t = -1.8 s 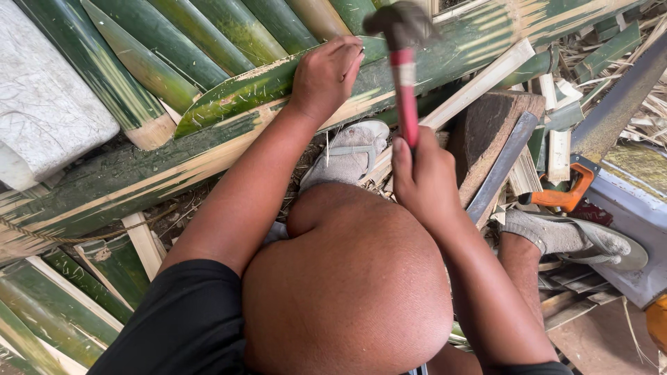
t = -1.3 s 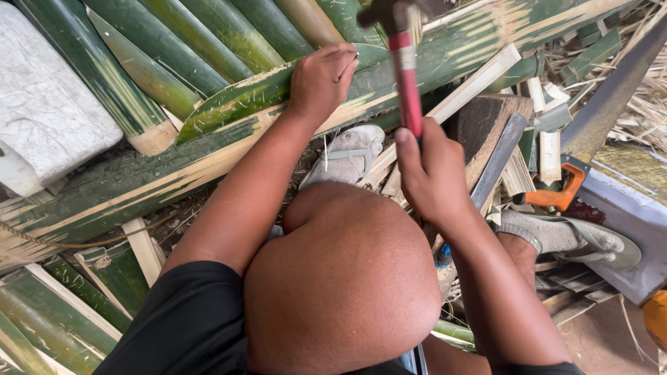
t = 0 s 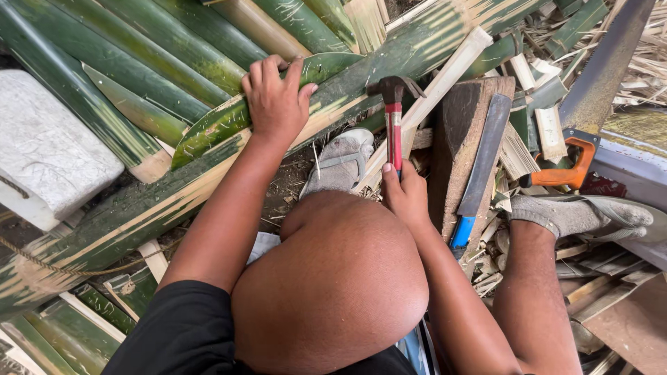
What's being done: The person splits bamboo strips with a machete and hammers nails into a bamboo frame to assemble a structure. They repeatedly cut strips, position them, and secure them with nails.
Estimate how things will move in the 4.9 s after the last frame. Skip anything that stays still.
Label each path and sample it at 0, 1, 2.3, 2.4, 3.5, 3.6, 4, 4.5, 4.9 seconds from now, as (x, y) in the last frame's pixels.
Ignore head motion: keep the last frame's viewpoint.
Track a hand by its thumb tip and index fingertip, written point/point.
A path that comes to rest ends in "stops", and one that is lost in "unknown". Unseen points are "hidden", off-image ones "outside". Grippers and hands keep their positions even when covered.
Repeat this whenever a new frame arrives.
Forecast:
red-handled claw hammer: (394, 125) (380, 79) (395, 80) (352, 83) (343, 98) (357, 111) (366, 33) outside (92, 156)
left hand: (313, 87)/(298, 58) (303, 83)/(289, 56) (299, 83)/(291, 58) (297, 81)/(293, 56) (295, 85)/(290, 60) (293, 87)/(289, 62) (262, 108)/(258, 78) (60, 130)/(69, 124) (40, 146)/(45, 139)
right hand: (386, 163)/(388, 171) (370, 143)/(372, 145) (370, 132)/(373, 134) (356, 135)/(368, 138) (350, 141)/(359, 143) (349, 142)/(359, 141) (388, 91)/(400, 81) (45, 220)/(95, 216) (121, 185)/(155, 190)

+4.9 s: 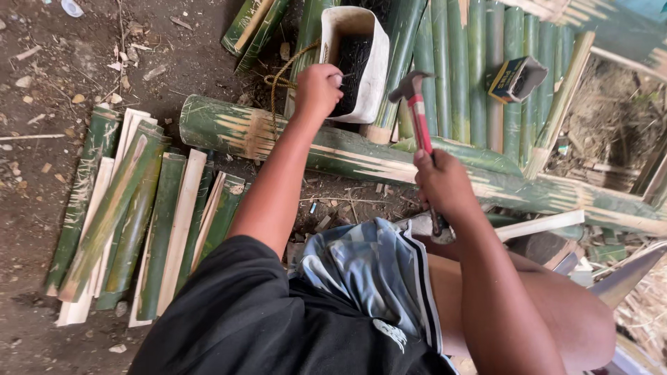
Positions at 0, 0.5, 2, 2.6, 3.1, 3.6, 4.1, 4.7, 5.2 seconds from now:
red-handled claw hammer: (420, 125) (415, 117) (464, 210) (484, 213) (510, 191) (535, 198) (489, 190) (507, 189) (497, 190)
left hand: (338, 81)/(340, 80) (325, 76)/(329, 71) (448, 164)/(451, 162) (460, 172)/(465, 167) (460, 168)/(460, 165) (456, 167)/(455, 164) (453, 166)/(454, 162) (424, 166)/(427, 149) (424, 167)/(429, 150)
right hand: (416, 151)/(416, 168) (412, 141)/(416, 162) (464, 227)/(466, 234) (478, 229)/(476, 235) (501, 207)/(500, 214) (512, 207)/(510, 209) (484, 210)/(482, 219) (496, 202)/(496, 211) (493, 210)/(493, 220)

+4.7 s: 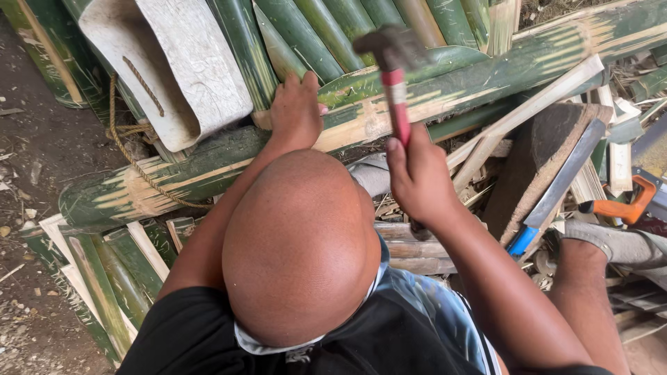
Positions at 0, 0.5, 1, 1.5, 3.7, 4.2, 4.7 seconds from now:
red-handled claw hammer: (397, 106) (389, 111) (451, 89) (454, 119) (421, 141) (419, 137) (427, 132)
right hand: (387, 134)/(399, 139) (393, 142)/(404, 149) (422, 135)/(419, 137) (413, 144)/(410, 133) (423, 160)/(425, 169) (422, 153)/(424, 164) (427, 147)/(430, 155)

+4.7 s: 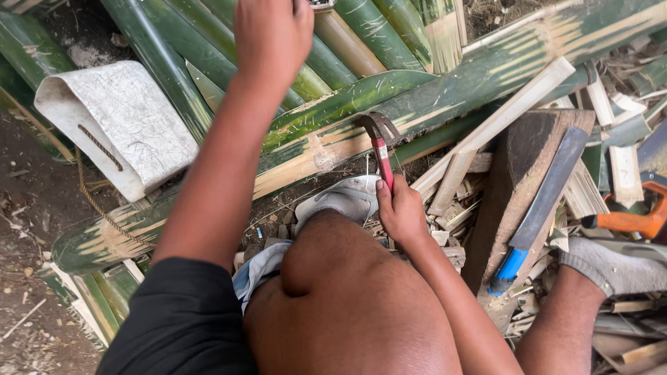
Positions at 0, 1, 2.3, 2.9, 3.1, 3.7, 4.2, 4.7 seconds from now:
red-handled claw hammer: (384, 161) (345, 124) (378, 118) (352, 108) (347, 105) (333, 170) stops
green bamboo strip with a pale stripe: (29, 120) (29, 120) (29, 120) (29, 120) (29, 120) (29, 120) outside outside
left hand: outside (323, 96)/(308, 65) (323, 114)/(304, 82) (324, 111)/(297, 77) (317, 116)/(296, 80) outside outside (94, 3)/outside
right hand: (378, 181)/(386, 187) (347, 156)/(361, 163) (355, 145)/(362, 145) (352, 138)/(368, 142) (349, 145)/(368, 150) (181, 197)/(178, 166) (212, 215)/(215, 190) (279, 120)/(285, 102)

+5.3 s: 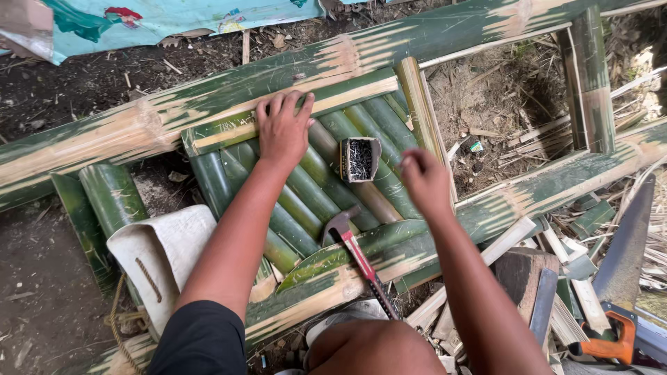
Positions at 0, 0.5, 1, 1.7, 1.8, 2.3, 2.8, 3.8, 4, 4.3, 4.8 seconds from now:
blue-handled machete: (542, 310) (542, 310) (542, 310) (526, 351) (529, 352) (575, 352) outside (604, 362) outside (582, 338) (575, 340)
green bamboo strip with a pale stripe: (292, 111) (298, 105) (319, 109) (455, 329) (456, 327) (458, 322) (457, 328) (465, 329) (464, 329) stops
left hand: (313, 120)/(313, 98) (312, 116)/(311, 96) (329, 114)/(326, 81) (463, 309)/(451, 320) (463, 306)/(454, 322) (464, 322)/(438, 316) (476, 326)/(445, 315) (467, 335)/(450, 315) (467, 330)/(450, 310) (461, 334)/(446, 313) (457, 335)/(446, 314)
right hand: (409, 161)/(406, 156) (386, 90)/(393, 81) (455, 272)/(459, 261) outside outside (499, 367)/(510, 362) outside outside/(492, 368) outside (497, 364)/(483, 360) (498, 365)/(476, 360)

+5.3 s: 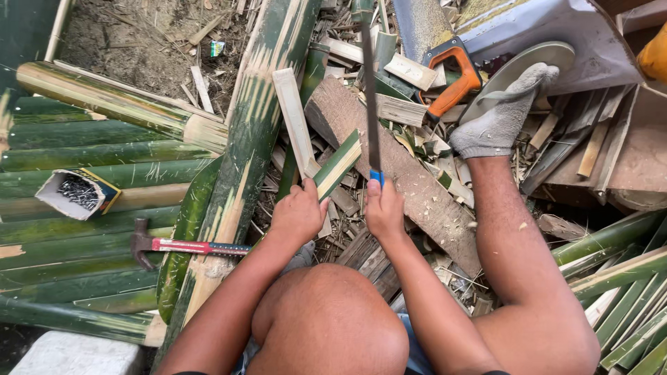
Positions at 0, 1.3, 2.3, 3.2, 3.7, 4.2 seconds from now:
blue-handled machete: (371, 104) (363, 119) (388, 123) (448, 127) (463, 119) (354, 124)
green bamboo strip with a pale stripe: (311, 198) (286, 98) (360, 240) (349, 237) (343, 243) (340, 247)
left hand: (327, 202)/(306, 190) (316, 100)/(288, 89) (362, 197)/(352, 202) (358, 201)/(343, 197) (353, 200)/(335, 197) (352, 209)/(337, 203)
right hand: (373, 185)/(375, 190) (368, 176)/(374, 171) (379, 202)/(386, 189) (378, 201)/(381, 195) (381, 201)/(389, 192) (368, 193)/(382, 185)

